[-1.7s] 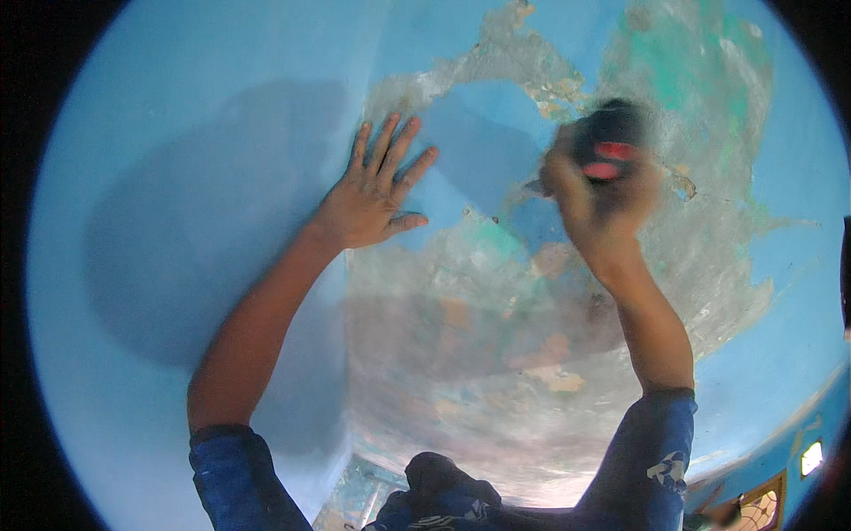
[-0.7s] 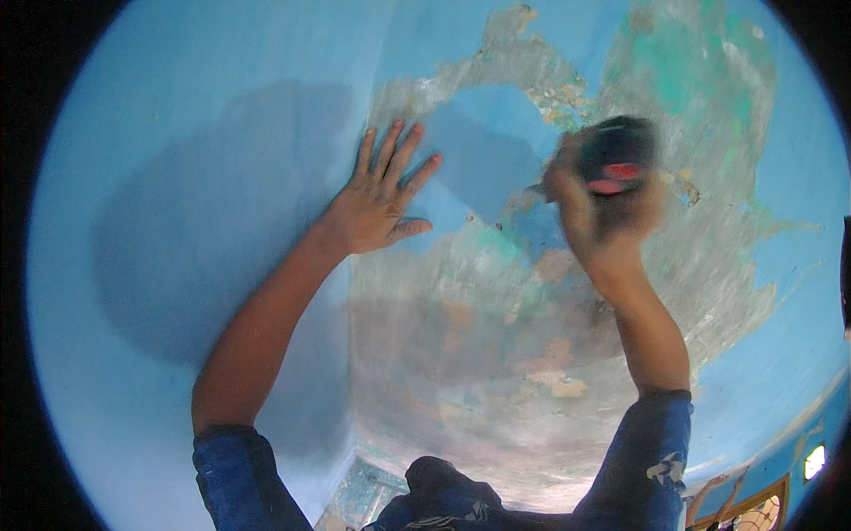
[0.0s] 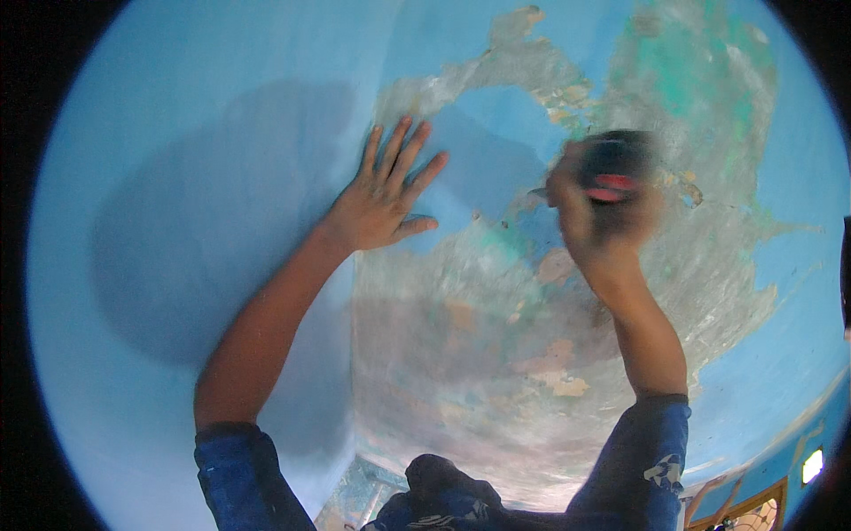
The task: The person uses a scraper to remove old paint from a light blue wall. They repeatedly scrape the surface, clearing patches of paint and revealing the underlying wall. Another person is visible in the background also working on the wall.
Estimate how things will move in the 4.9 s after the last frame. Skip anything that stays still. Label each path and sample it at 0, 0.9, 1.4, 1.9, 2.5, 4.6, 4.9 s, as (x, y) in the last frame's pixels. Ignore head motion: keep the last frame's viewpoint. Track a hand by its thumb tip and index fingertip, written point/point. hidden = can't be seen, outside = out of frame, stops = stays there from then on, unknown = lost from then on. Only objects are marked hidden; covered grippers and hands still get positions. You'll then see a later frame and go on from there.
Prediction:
metal paint scraper with black and red handle: (602, 173) (565, 166) (593, 182) (566, 180) (557, 194) (584, 192) (568, 194)
right hand: (520, 175)/(563, 139) (525, 174)/(561, 137) (505, 188)/(543, 148) (514, 185)/(552, 146) (500, 202)/(540, 163) (506, 198)/(545, 161) (503, 209)/(548, 167)

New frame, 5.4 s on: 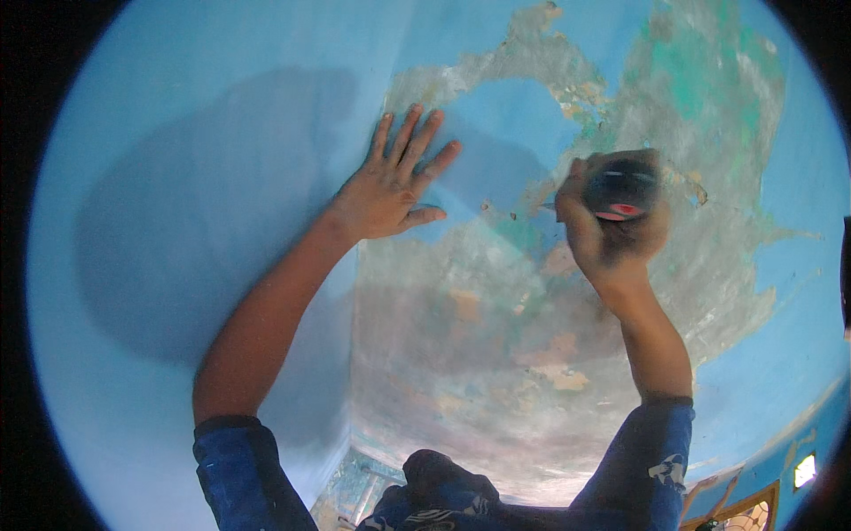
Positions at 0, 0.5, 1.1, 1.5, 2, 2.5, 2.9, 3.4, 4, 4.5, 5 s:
metal paint scraper with black and red handle: (610, 190) (612, 179) (618, 199) (502, 275) (455, 447) (433, 445) (443, 444) (619, 441) (634, 427) (649, 417) (655, 409)
right hand: (533, 192)/(571, 153) (546, 176)/(581, 147) (526, 198)/(568, 163) (491, 274)/(504, 252) (443, 454)/(449, 442) (443, 439)/(451, 435) (473, 446)/(476, 438) (608, 465)/(613, 448) (632, 437)/(631, 437) (644, 427)/(653, 414) (646, 422)/(659, 407)

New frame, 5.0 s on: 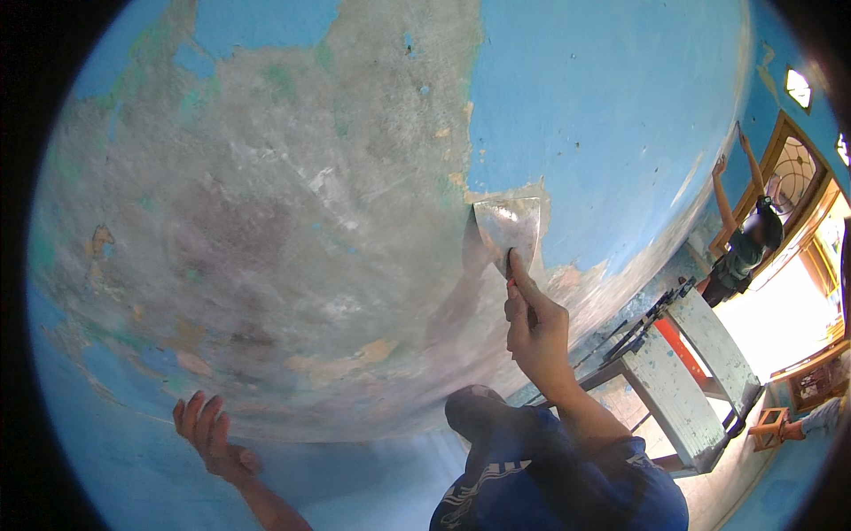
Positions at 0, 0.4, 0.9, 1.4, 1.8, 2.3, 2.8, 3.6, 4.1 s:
metal paint scraper with black and red handle: (512, 265) (513, 267) (514, 264) (528, 280) (675, 291) (665, 298) (673, 316) (677, 264) (613, 309)
left hand: (241, 452)/(223, 413) (439, 356)/(441, 330) (478, 302)/(480, 276) (468, 290)/(467, 260) (443, 295)/(446, 270) (430, 312)/(427, 295) (573, 348)/(577, 331) (635, 368)/(632, 357) (621, 375)/(629, 351)
right hand: (516, 293)/(516, 257) (514, 290)/(517, 249) (516, 291)/(517, 249) (536, 312)/(561, 254) (650, 314)/(657, 313) (649, 325)/(647, 325) (664, 338)/(640, 353) (690, 258)/(645, 265) (612, 311)/(614, 275)

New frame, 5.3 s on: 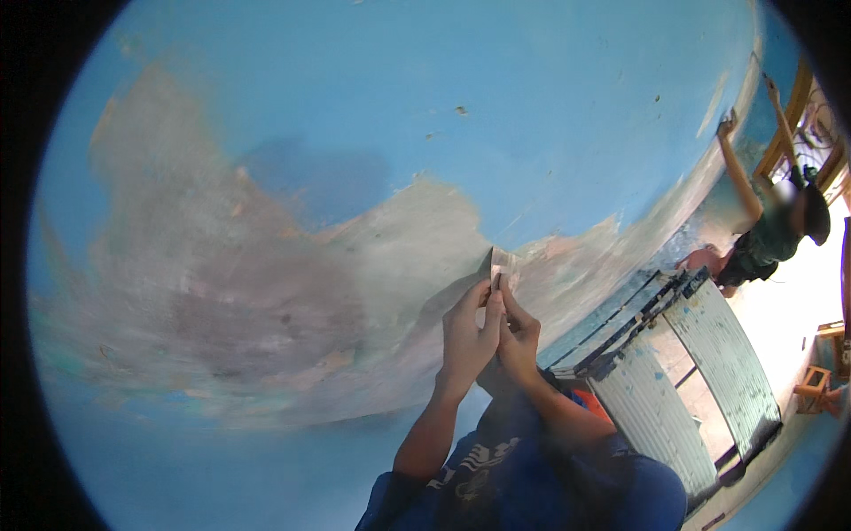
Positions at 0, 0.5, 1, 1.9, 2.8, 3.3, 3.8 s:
metal paint scraper with black and red handle: (501, 281) (491, 297) (483, 303) (481, 284) (482, 281) (486, 268) (488, 269)
left hand: (490, 295)/(490, 289) (488, 268)/(485, 291) (478, 267)/(475, 299) (475, 249)/(471, 288) (472, 240)/(473, 279) (470, 228)/(476, 264) (469, 226)/(471, 263)
right hand: (491, 310)/(501, 278) (476, 317)/(489, 277) (467, 320)/(484, 279) (459, 310)/(473, 264) (468, 298)/(480, 252) (468, 287)/(478, 241) (470, 285)/(481, 237)

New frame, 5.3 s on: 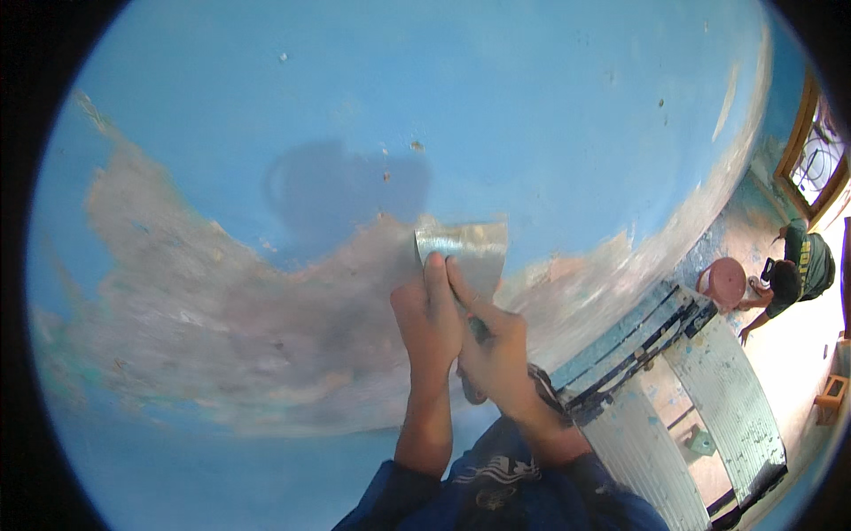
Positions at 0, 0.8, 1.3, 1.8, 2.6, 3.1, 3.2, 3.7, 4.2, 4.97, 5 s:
metal paint scraper with black and red handle: (465, 289) (454, 277) (448, 271) (442, 278) (428, 302) (427, 295) (423, 299) (419, 304) (406, 304) stops
left hand: (435, 246)/(451, 293) (418, 239)/(444, 273) (407, 238)/(438, 270) (395, 251)/(433, 276) (383, 272)/(422, 298) (371, 270)/(416, 303) (365, 276)/(410, 307) (358, 285)/(400, 315) (349, 286)/(392, 314) (351, 274)/(409, 265) (352, 275)/(410, 266)
right hand: (451, 309)/(450, 259) (441, 299)/(439, 247) (436, 300)/(429, 249) (433, 303)/(423, 257) (430, 318)/(415, 273) (433, 312)/(423, 266) (430, 315)/(418, 269) (430, 318)/(435, 257) (422, 326)/(435, 259) (420, 330)/(426, 261) (422, 331)/(426, 262)

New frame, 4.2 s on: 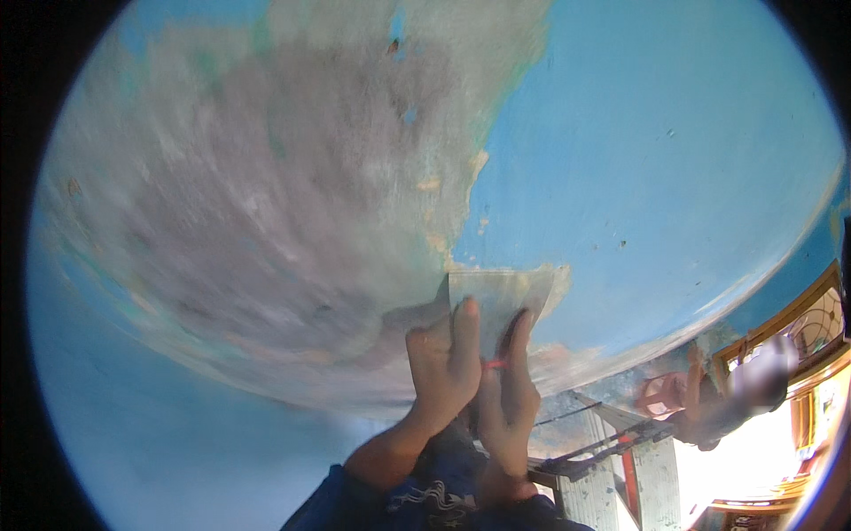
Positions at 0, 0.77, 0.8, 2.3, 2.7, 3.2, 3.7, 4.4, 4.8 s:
metal paint scraper with black and red handle: (495, 339) (495, 337) (495, 337) (524, 320) (529, 332) (524, 330) (514, 332) (512, 334) (506, 333)
left hand: (470, 298)/(473, 340) (483, 290)/(517, 307) (482, 291)/(516, 308) (372, 405)/(296, 352) (407, 375)/(331, 333) (388, 386)/(326, 351) (489, 310)/(514, 303) (499, 297)/(529, 300) (495, 292)/(527, 302)
right hand: (490, 363)/(526, 311) (492, 367)/(527, 311) (492, 368)/(526, 312) (516, 338)/(557, 297) (526, 339)/(570, 307) (516, 345)/(560, 305) (504, 357)/(542, 307) (502, 356)/(535, 303) (495, 359)/(532, 303)

